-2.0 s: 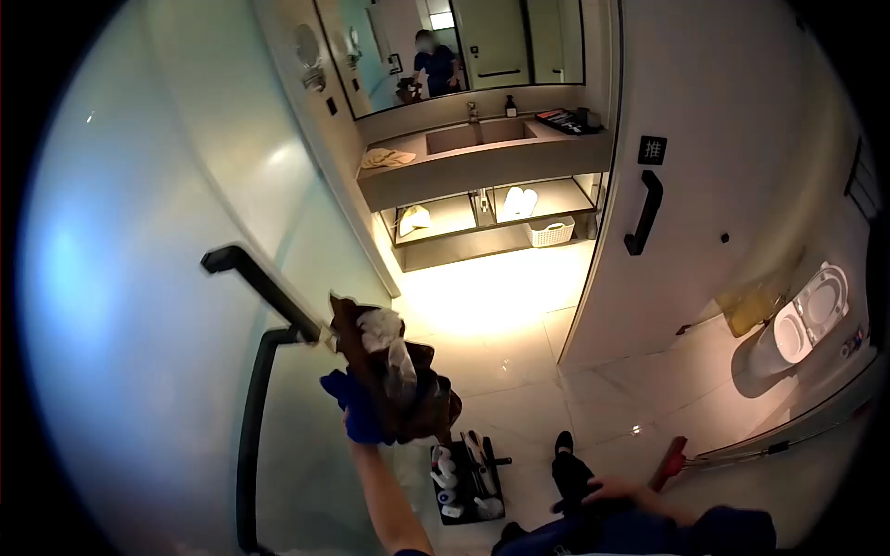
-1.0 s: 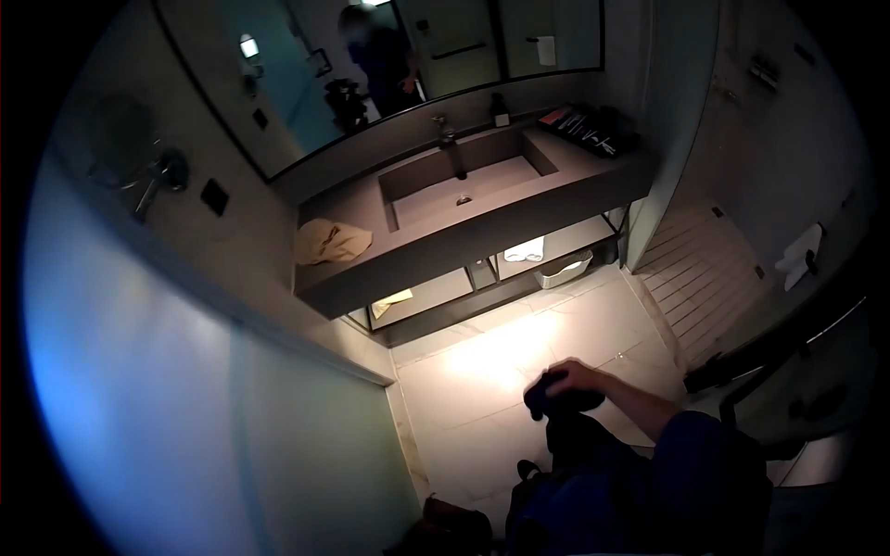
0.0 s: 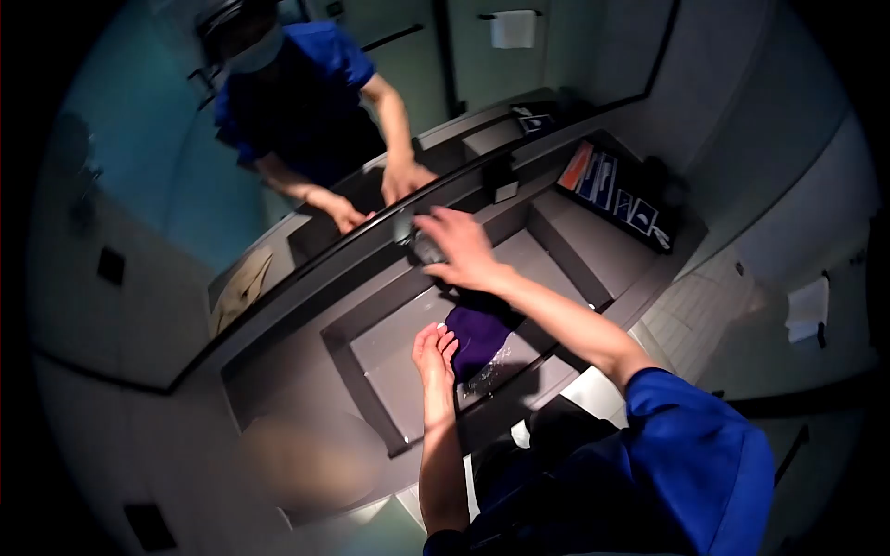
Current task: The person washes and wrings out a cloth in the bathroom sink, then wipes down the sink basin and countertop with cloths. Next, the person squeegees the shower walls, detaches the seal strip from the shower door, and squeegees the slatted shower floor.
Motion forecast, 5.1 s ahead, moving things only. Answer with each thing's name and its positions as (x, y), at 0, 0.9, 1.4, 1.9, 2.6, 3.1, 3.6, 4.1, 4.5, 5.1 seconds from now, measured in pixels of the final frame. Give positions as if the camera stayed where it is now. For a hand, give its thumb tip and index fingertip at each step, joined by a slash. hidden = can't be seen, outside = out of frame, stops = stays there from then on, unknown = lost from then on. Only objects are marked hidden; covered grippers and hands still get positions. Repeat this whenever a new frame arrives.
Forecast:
purple cloth: (476, 336) (475, 331) (432, 328) (413, 341) (445, 336) (442, 334) (561, 282) (469, 297) (485, 315) (469, 317)
left hand: (432, 332)/(434, 324) (453, 322)/(439, 316) (388, 317)/(387, 321) (419, 335)/(433, 340) (422, 322)/(434, 313) (437, 308)/(448, 305) (546, 267)/(542, 276) (432, 296)/(446, 278) (455, 289)/(463, 286) (463, 331)/(448, 309)
right hand: (429, 267)/(424, 233) (440, 269)/(441, 261) (450, 318)/(444, 305) (474, 297)/(480, 289) (445, 299)/(445, 300) (437, 297)/(439, 294) (599, 255)/(605, 260) (475, 266)/(480, 267) (450, 287)/(455, 286) (463, 277)/(467, 277)

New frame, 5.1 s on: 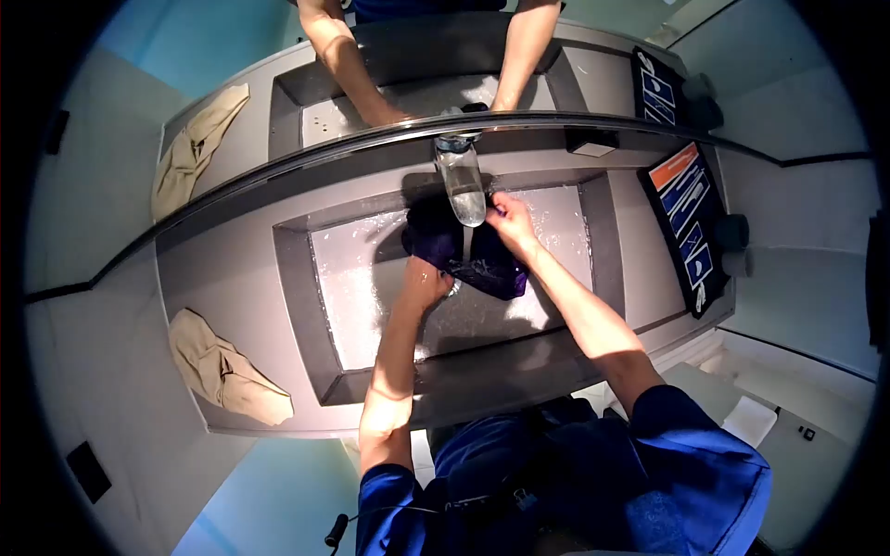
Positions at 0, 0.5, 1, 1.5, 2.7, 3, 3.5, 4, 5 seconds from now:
purple cloth: (463, 252) (460, 250) (482, 248) (478, 258) (524, 222) (447, 233) (531, 232) (487, 300) (486, 322)
left hand: (450, 275)/(445, 241) (458, 266)/(450, 235) (435, 218)/(457, 215) (448, 222)/(458, 223) (507, 252)/(496, 233) (424, 257)/(404, 216) (510, 226)/(491, 198) (548, 341)/(569, 296) (508, 360)/(484, 315)
right hand: (483, 214)/(488, 215) (482, 210)/(481, 208) (435, 255)/(440, 241) (485, 221)/(481, 221) (551, 231)/(537, 212) (490, 229)/(490, 207) (569, 260)/(543, 167) (511, 262)/(476, 268) (500, 291)/(470, 284)

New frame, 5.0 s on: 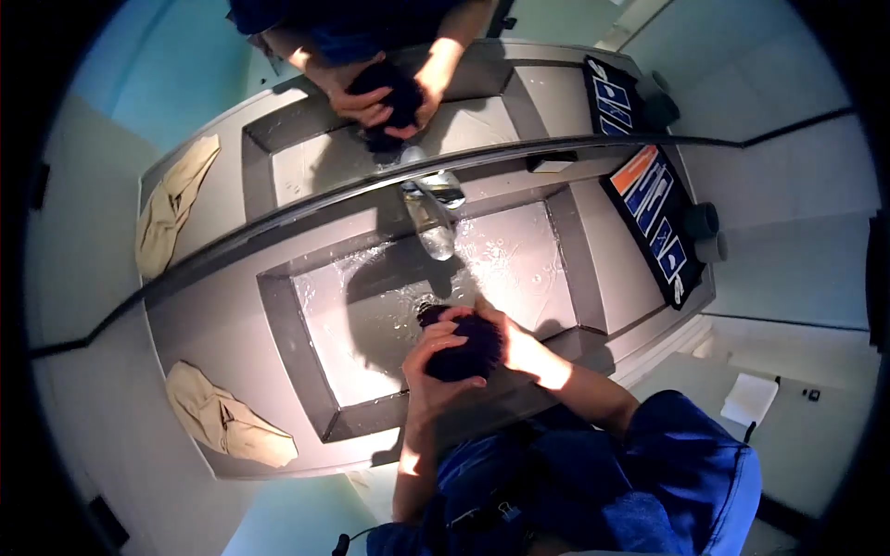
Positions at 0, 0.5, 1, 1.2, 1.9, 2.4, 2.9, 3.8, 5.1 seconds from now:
purple cloth: (464, 347) (431, 333) (440, 337) (449, 336) (443, 358) (434, 355) (255, 396) (384, 426) (488, 188)
beige cloth: (225, 420) (225, 420) (225, 420) (225, 420) (225, 420) (225, 420) (205, 420) (204, 425) (220, 444)
black soap dispenser bottle: (551, 161) (551, 161) (551, 161) (551, 161) (551, 161) (551, 161) (551, 161) (551, 161) (513, 281)
left hand: (490, 380)/(462, 342) (451, 361)/(446, 328) (426, 318)/(431, 302) (408, 325)/(424, 310) (467, 329)/(455, 344) (392, 350)/(392, 361) (242, 426)/(220, 414) (227, 430)/(210, 419) (533, 290)/(507, 267)
right hand: (474, 318)/(446, 315) (434, 355)/(444, 341) (438, 344)/(413, 311) (442, 312)/(444, 303) (430, 417)/(426, 409) (478, 330)/(467, 313) (280, 434)/(251, 408) (399, 470)/(390, 448) (487, 203)/(488, 181)

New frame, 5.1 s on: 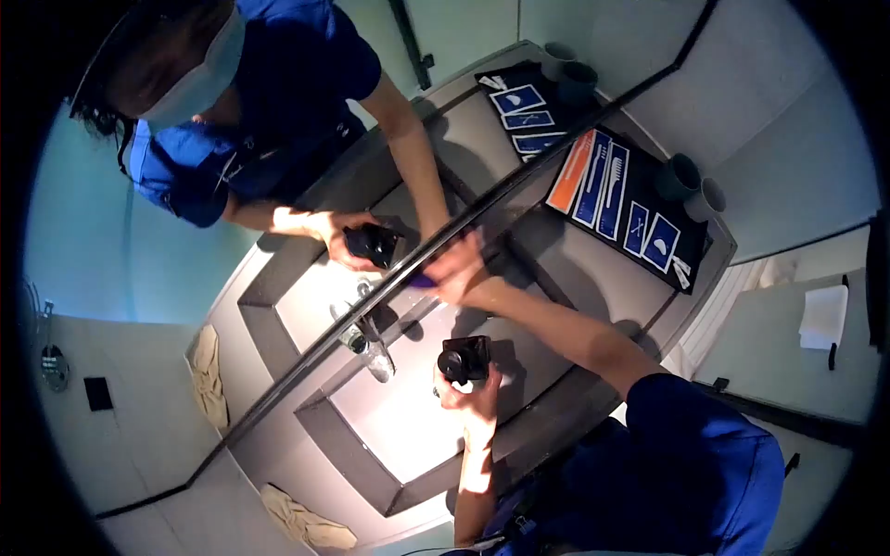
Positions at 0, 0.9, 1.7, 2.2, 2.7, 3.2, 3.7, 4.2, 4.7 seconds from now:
purple cloth: (424, 279) (475, 277) (520, 410) (595, 355) (408, 487) outside (480, 446) (489, 430) (481, 431)
black soap dispenser bottle: (464, 361) hidden (423, 263) stops
left hand: (487, 362)/(448, 356) (442, 255)/(405, 263) (472, 472)/(469, 463) (544, 460)/(532, 431) outside unknown
right hand: (427, 295)/(424, 271) (497, 311)/(485, 273) (605, 478)/(614, 398) (579, 304)/(596, 279) (530, 364)/(545, 349) (453, 535)/(449, 528) (563, 407)/(567, 392) (567, 379)/(566, 355) (442, 393)/(433, 388)

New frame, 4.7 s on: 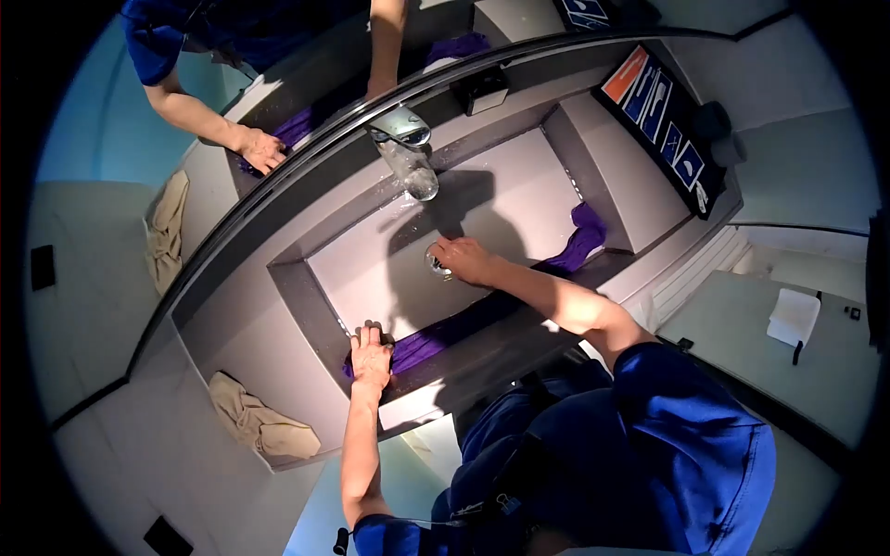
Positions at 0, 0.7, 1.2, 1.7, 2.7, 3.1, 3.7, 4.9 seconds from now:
purple cloth: (480, 314) (474, 306) (466, 271) (469, 278) (463, 277) (458, 270) (440, 282) (454, 275)
left hand: (389, 371)/(388, 350) (364, 297)/(350, 306) (388, 251)/(354, 243) (430, 241)/(382, 217) (425, 231)/(398, 210) (421, 234)/(399, 215) (371, 302)/(349, 283) (403, 218)/(389, 200)
right hand: (446, 261)/(438, 253) (554, 215)/(574, 191) (504, 168)/(508, 141) (466, 204)/(446, 176) (426, 225)/(408, 210) (423, 227)/(413, 206) (505, 209)/(483, 212) (427, 214)/(421, 187)

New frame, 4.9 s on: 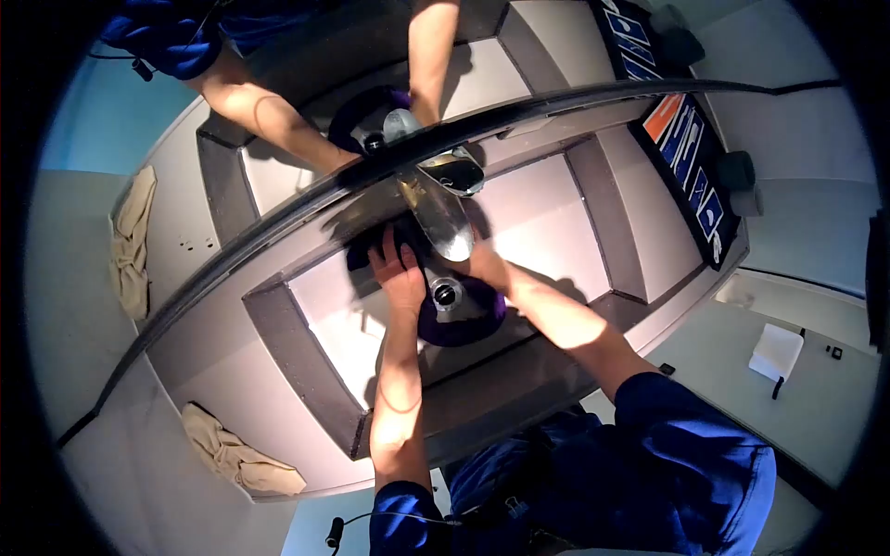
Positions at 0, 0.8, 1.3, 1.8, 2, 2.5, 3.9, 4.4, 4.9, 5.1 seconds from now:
purple cloth: (459, 320) (435, 275) (652, 341) (710, 383) (711, 373) (708, 265) (722, 217) (731, 238) (735, 314) (729, 329)
left hand: (404, 247)/(389, 225) (422, 312)/(396, 266) (591, 306)/(584, 280) (716, 408)/(719, 412) (708, 390)/(715, 395) (708, 263)/(704, 264) (733, 219)/(727, 218) (735, 235)/(730, 236) (740, 329)/(739, 319) (736, 332)/(735, 325)
right hand: (433, 247)/(428, 215) (448, 335)/(443, 305) (695, 396)/(709, 363) (708, 379)/(697, 363) (717, 368)/(707, 351) (712, 264)/(715, 265) (711, 221)/(712, 223) (728, 245)/(731, 242) (738, 329)/(728, 320) (727, 338)/(721, 332)

